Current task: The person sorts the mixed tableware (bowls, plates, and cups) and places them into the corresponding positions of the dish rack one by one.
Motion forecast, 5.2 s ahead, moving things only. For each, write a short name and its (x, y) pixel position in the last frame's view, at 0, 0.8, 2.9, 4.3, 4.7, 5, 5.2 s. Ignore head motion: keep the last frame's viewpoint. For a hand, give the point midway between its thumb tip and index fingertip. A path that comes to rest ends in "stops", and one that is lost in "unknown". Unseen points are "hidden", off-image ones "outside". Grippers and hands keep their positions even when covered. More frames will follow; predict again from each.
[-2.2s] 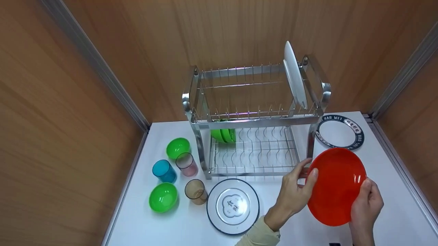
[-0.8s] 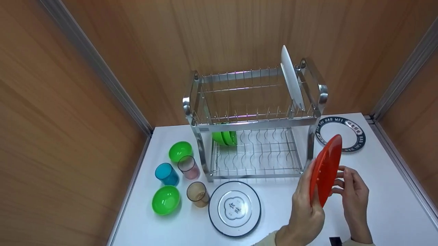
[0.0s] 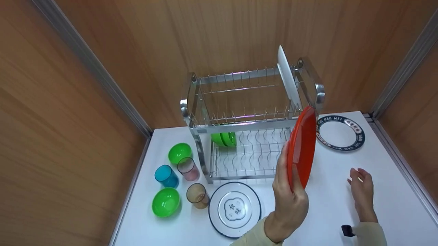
red plate: (302, 148) (285, 131) (276, 76) (273, 74) (269, 71) (270, 75) hidden
left hand: (295, 156) (278, 142) (279, 81) (272, 69) (267, 68) (267, 69) unknown
right hand: (355, 169) (352, 163) (348, 152) stops

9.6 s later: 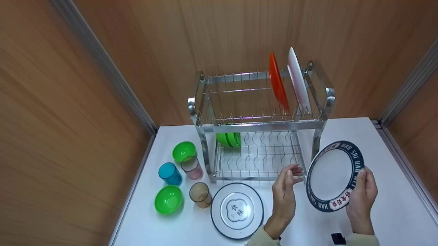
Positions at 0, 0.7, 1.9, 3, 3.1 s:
white plate with dark lettered rim: (335, 176) (320, 180) (308, 170) (270, 150) hidden
left hand: (292, 169) (302, 171) (291, 176) (251, 160) unknown
right hand: (356, 166) (338, 163) (316, 162) (312, 149) unknown

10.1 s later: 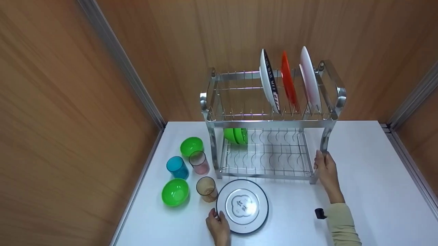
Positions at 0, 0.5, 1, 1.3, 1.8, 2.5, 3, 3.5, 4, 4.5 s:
white plate with thin blue rim and central characters: (242, 206) (242, 207) (241, 207) (245, 205) (249, 199) (256, 190) (258, 187) (258, 185) (259, 180) (256, 173)
left hand: (214, 211) (215, 209) (214, 206) (216, 203) (220, 195) (224, 185) (226, 180) (227, 177) (228, 172) (231, 165)
right hand: (314, 156) (314, 156) (314, 154) (317, 155) (313, 165) (277, 188) (262, 206) (264, 195) (264, 192) (261, 188)

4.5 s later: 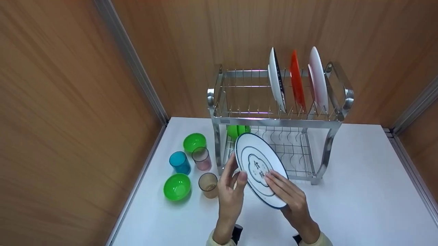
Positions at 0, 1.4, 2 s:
white plate with thin blue rim and central characters: (261, 171) (275, 138) hidden
left hand: (237, 161) (216, 142) unknown
right hand: (266, 186) (272, 161) unknown

